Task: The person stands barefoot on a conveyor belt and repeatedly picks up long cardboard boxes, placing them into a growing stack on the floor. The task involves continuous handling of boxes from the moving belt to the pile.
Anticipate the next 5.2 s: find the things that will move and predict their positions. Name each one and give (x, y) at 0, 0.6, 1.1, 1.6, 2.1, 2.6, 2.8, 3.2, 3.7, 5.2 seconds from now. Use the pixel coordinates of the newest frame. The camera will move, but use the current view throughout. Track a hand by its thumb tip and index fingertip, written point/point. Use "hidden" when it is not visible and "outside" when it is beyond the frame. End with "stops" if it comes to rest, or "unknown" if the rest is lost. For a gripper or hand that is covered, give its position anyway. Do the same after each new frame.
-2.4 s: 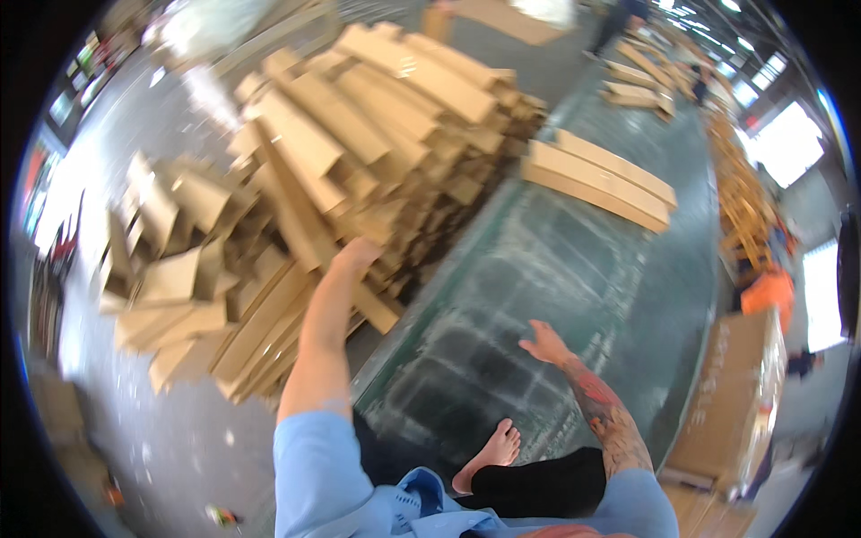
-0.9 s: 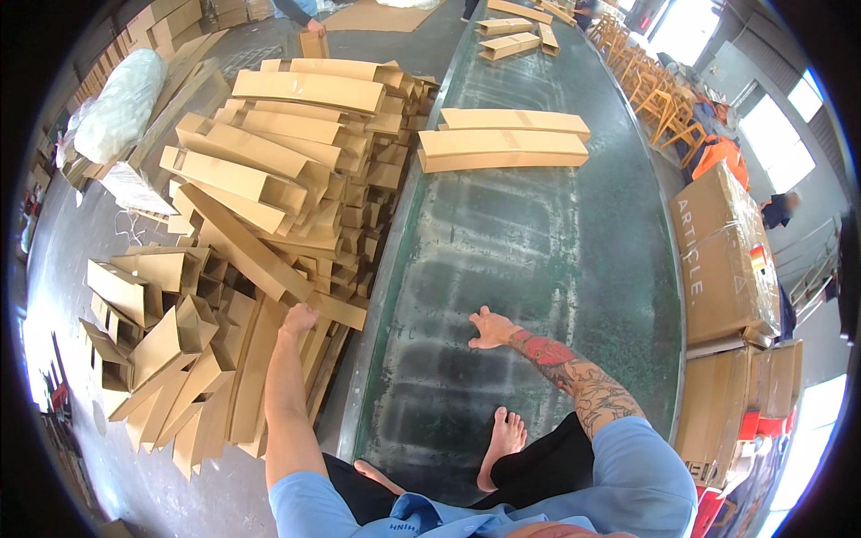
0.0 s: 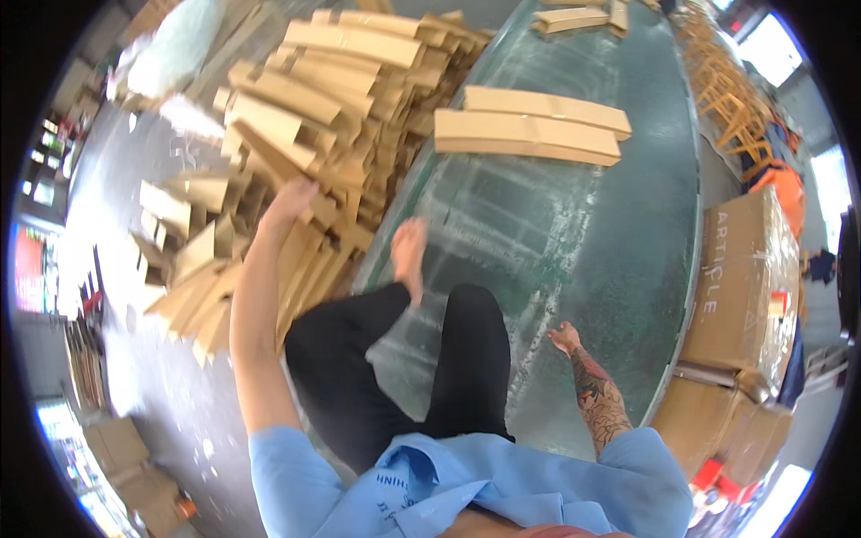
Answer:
long taped cardboard box: (526, 137) (526, 137) (526, 137) (557, 173) (508, 152) outside outside outside (310, 54) hidden
long taped cardboard box: (548, 108) (548, 108) (533, 113) (546, 115) outside outside outside (271, 60) (281, 78) hidden
left hand: (315, 188)/(312, 192) (439, 129)/(428, 140) (450, 137)/(440, 148) (455, 145)/(457, 159) (431, 69)/(425, 84) (231, 96)/(257, 89) (222, 111)/(244, 102) (294, 139)/(293, 135) (328, 98)/(355, 92) outside
right hand: (546, 331)/(561, 324) (550, 274)/(564, 272) (540, 248)/(559, 259) (543, 252)/(544, 268) (527, 171)/(464, 175) outside/(564, 34) outside/(589, 28) outside (350, 76)/(360, 65) (694, 67)/(695, 77)

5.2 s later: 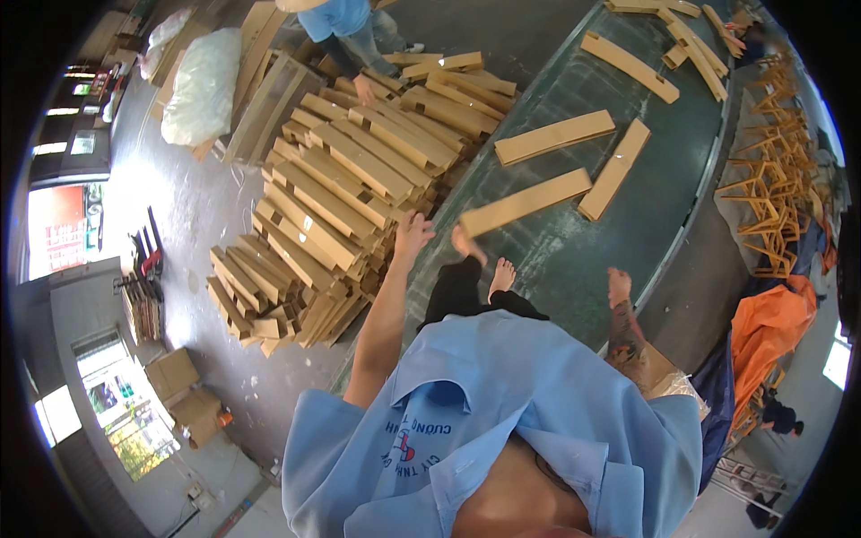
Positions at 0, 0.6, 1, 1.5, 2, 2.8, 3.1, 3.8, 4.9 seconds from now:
long cardboard box: (525, 202) (525, 202) (525, 202) (525, 202) (525, 202) (525, 202) (576, 184) (567, 148) (328, 175)
long cardboard box: (554, 137) (554, 137) (554, 137) (554, 137) (554, 137) (542, 150) (540, 143) (515, 162) (298, 199)
long notched cardboard box: (613, 169) (613, 169) (613, 169) (613, 169) (607, 187) (578, 159) (546, 174) (542, 183) (330, 201)
left hand: (416, 219)/(410, 216) (444, 267)/(448, 274) (451, 102)/(456, 110) (442, 230)/(446, 241) (477, 151)/(466, 153) (529, 148)/(521, 159) (528, 154)/(523, 167) (517, 163)/(509, 169) (304, 199)/(304, 217)
right hand: (605, 267)/(608, 269) (594, 305)/(595, 306) (633, 248)/(633, 253) (611, 215)/(617, 224) (598, 195)/(626, 203) (583, 137)/(609, 141) (544, 169)/(573, 185) (570, 186)/(562, 192) (329, 173)/(343, 159)

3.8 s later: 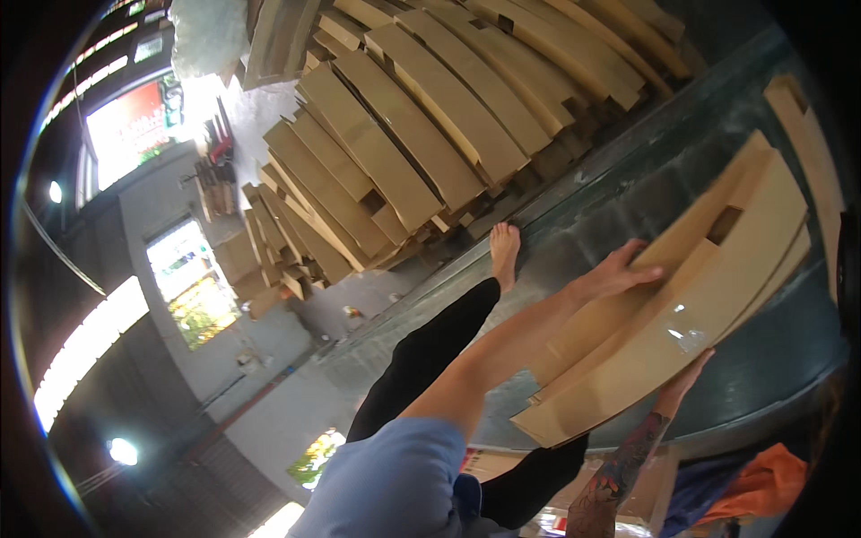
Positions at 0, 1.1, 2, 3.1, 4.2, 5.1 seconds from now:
long cardboard box: (760, 289) (333, 150) hidden hidden hidden hidden
long cardboard box: (659, 256) (270, 214) hidden hidden hidden hidden
long notched cardboard box: (679, 316) (340, 179) (367, 114) (367, 114) hidden hidden
left hand: (660, 271)/(645, 245) (296, 186)/(311, 193) (393, 321)/(378, 313) unknown
right hand: (712, 350)/(701, 328) (314, 163)/(346, 127) (575, 394)/(605, 380) (774, 468)/(769, 455) unknown

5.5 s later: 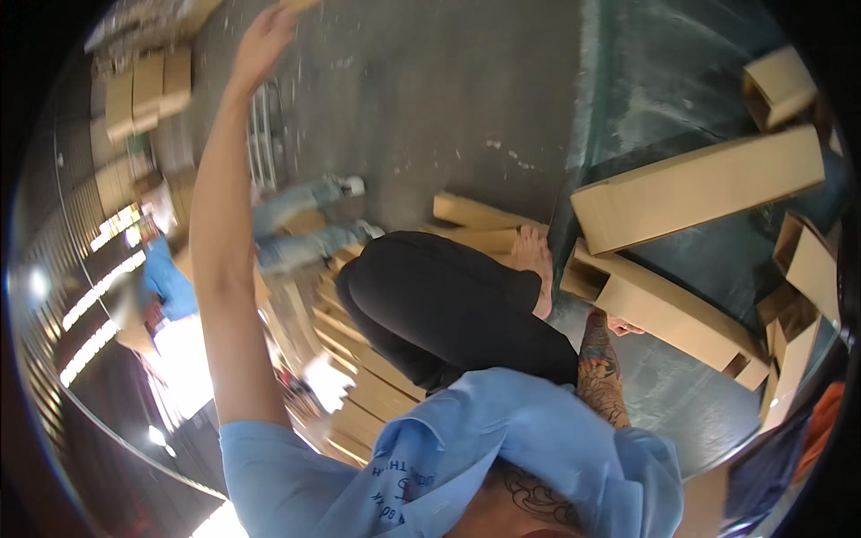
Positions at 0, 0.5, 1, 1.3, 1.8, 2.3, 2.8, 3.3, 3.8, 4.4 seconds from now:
long cardboard box with square cutout: (673, 316) (702, 311) (716, 238) (743, 134) (681, 99) (666, 66) (144, 331) (210, 349) (308, 294) (346, 259)
long taped cardboard box: (700, 188) (700, 188) (700, 188) (700, 188) (579, 32) (547, 6) (401, 55) (307, 356) (327, 311) (364, 263)
long taped cardboard box: (780, 83) (780, 83) (780, 83) hidden outside outside hidden (323, 493) (326, 343) (385, 292)
left hand: (282, 17)/(284, 10) (440, 13)/(440, 9) (753, 28)/outside unknown
right hand: (643, 276)/(637, 273) (648, 321)/(654, 322) (635, 232)/(645, 290) (632, 147)/(661, 213) (571, 108)/(612, 167) (524, 71)/(592, 120) (292, 130)/(292, 232) (264, 299)/(275, 310) (319, 282)/(322, 270) (372, 258)/(372, 236)

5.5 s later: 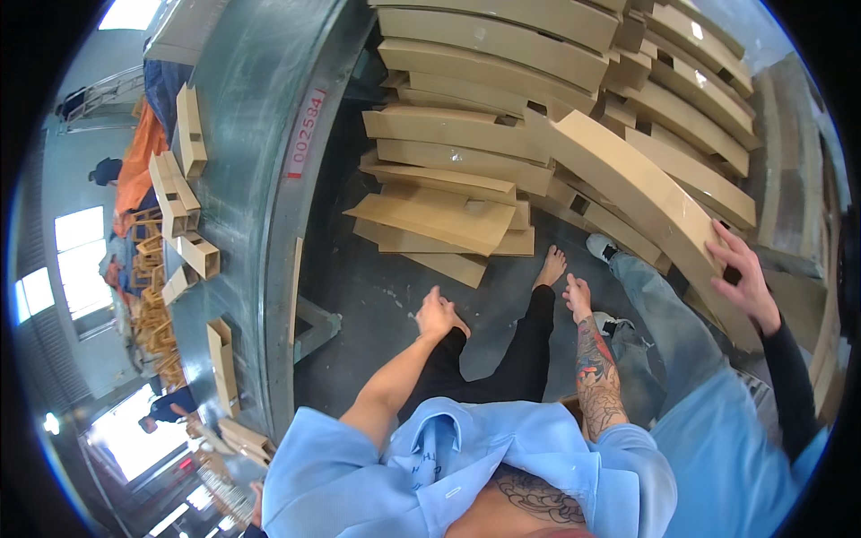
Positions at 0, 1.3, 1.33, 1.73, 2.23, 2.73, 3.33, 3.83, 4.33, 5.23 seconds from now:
long cardboard box with square cutout: (196, 253) (196, 253) (196, 253) (192, 227) (190, 234) (197, 241) (230, 312) (328, 367) (374, 194) (355, 188)
long taped cardboard box with cutout: (175, 192) (175, 192) (175, 192) (175, 192) (175, 192) (178, 221) (209, 281) (304, 335) (374, 178) (373, 168)
long taped cardboard box: (190, 132) (190, 132) (190, 132) (190, 132) (182, 138) (188, 181) (217, 246) (314, 267) (457, 107) (385, 105)
left hand: (450, 304)/(434, 286) (223, 302)/(219, 305) (210, 286)/(205, 289) (198, 224)/(183, 229) (185, 247)/(177, 244) (193, 261)/(189, 248) (242, 328)/(243, 312) (375, 384)/(364, 364) (376, 230)/(418, 216) (393, 227)/(401, 227)
right hand: (568, 273)/(572, 278) (362, 252)/(371, 247) (334, 238)/(342, 234) (198, 154)/(210, 153) (192, 146)/(195, 139) (207, 208)/(212, 197) (245, 286)/(254, 269) (402, 331)/(408, 306) (520, 157)/(547, 152) (467, 234)/(436, 185)

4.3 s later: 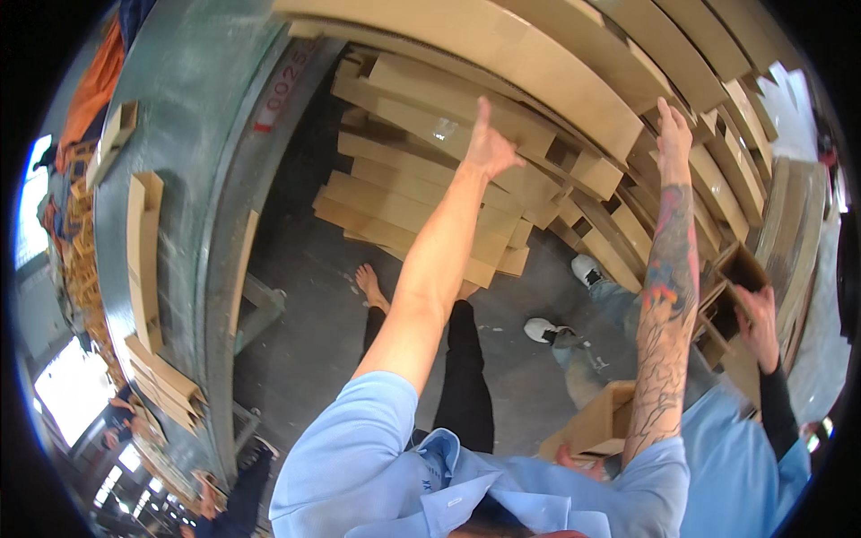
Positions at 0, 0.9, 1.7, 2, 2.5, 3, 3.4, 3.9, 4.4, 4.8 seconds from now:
long cardboard box with square cutout: (464, 70) (439, 55) hidden hidden hidden hidden hidden hidden hidden hidden
long taped cardboard box with cutout: (491, 47) (500, 36) (509, 65) (497, 89) (446, 99) hidden hidden hidden hidden hidden
long taped cardboard box: (579, 34) outside outside outside outside hidden hidden hidden hidden hidden
long plain cardboard box: (143, 258) (143, 258) (143, 258) (143, 258) (143, 258) (158, 171) (154, 169) (160, 176) (162, 252) (158, 267)
long notched cardboard box: (112, 144) (112, 144) (112, 144) (112, 144) (112, 144) (112, 144) (112, 84) (128, 109) (153, 200) (143, 207)
left hand: (484, 98)/(510, 112) (485, 110)/(468, 122) (370, 42)/(391, 52) (375, 151)/(386, 154) (185, 205)/(155, 213) (153, 184)/(131, 171) (143, 183)/(123, 171) (148, 191)/(129, 169) (147, 306)/(137, 312) (148, 327)/(144, 345)
right hand: (662, 97)/(668, 107) (585, 143)/(582, 80) (594, 154)/(594, 94) (549, 139)/(552, 90) (501, 159)/(517, 121) (186, 75)/(178, 57) (151, 47)/(165, 23) (158, 80)/(166, 66) (213, 235)/(225, 218) (204, 334)/(197, 284)

